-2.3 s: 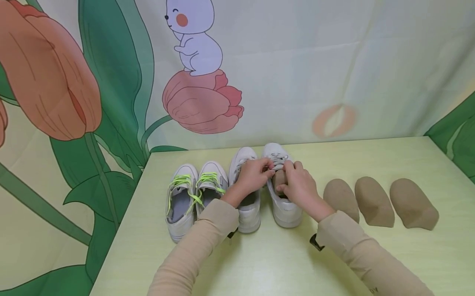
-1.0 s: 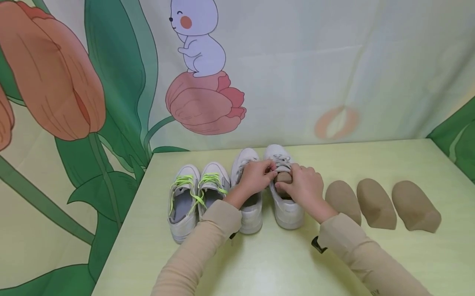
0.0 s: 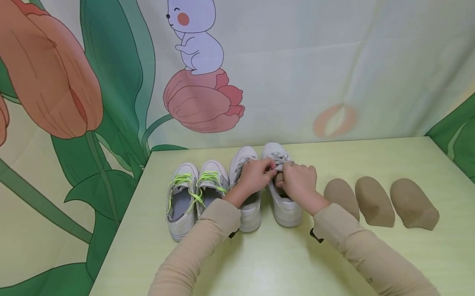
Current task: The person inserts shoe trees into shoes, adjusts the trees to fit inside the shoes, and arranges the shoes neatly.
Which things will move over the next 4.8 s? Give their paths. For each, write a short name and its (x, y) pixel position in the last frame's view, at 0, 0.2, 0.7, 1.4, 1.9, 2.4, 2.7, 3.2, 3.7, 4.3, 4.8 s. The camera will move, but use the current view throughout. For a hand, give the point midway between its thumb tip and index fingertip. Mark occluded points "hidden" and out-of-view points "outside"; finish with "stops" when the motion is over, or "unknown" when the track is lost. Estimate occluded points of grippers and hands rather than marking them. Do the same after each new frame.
brown cardboard shoe tree: (280, 179) (280, 179) (283, 180) (285, 181) (284, 181) (285, 181) (286, 182) (285, 182) (286, 183) (286, 183) (285, 188)
right hand: (272, 176) (271, 177) (274, 175) (273, 171) (274, 171) (274, 171) (275, 168) (278, 165) (276, 164) (276, 165) (276, 168)

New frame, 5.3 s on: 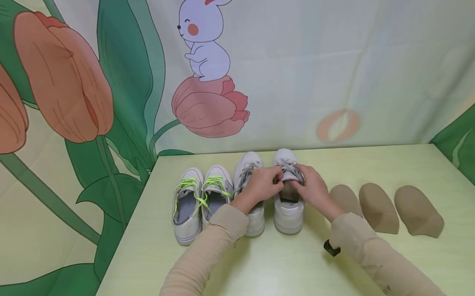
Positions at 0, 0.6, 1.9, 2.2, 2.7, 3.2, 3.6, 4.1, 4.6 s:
left hand: (270, 177) (273, 173) (261, 170) (256, 169) (253, 171) (250, 173) (249, 172) unknown
right hand: (281, 170) (290, 169) (335, 164) (345, 163) (362, 163) (379, 166) (387, 171) (395, 177) (400, 181)

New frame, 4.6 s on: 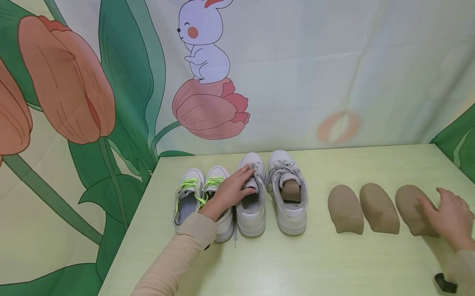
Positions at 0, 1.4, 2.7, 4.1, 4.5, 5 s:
brown cardboard shoe tree: (418, 210) (417, 209) (420, 205) (410, 195) (407, 192) (400, 188)
right hand: (402, 187) (393, 195) (392, 197) (383, 189) (380, 187) (376, 184)

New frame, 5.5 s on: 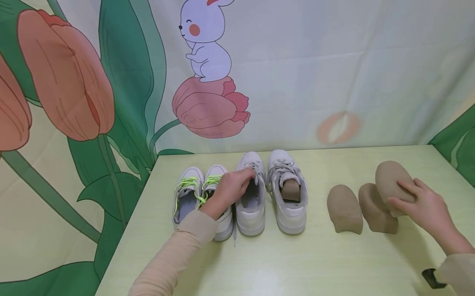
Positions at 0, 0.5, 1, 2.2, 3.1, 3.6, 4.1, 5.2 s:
brown cardboard shoe tree: (396, 187) (390, 186) (383, 185) (346, 188) (318, 195) (303, 200) (291, 203) (265, 202)

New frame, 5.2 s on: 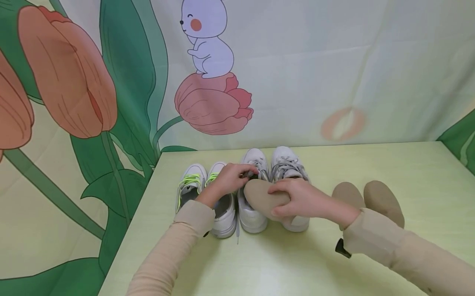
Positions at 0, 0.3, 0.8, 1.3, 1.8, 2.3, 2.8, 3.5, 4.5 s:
brown cardboard shoe tree: (268, 200) (264, 200) (262, 199) (258, 198) (257, 197) (256, 195) stops
right hand: (261, 195) (258, 195) (255, 193) (251, 192) (249, 192) (248, 192) (247, 184) (249, 188) (244, 185)

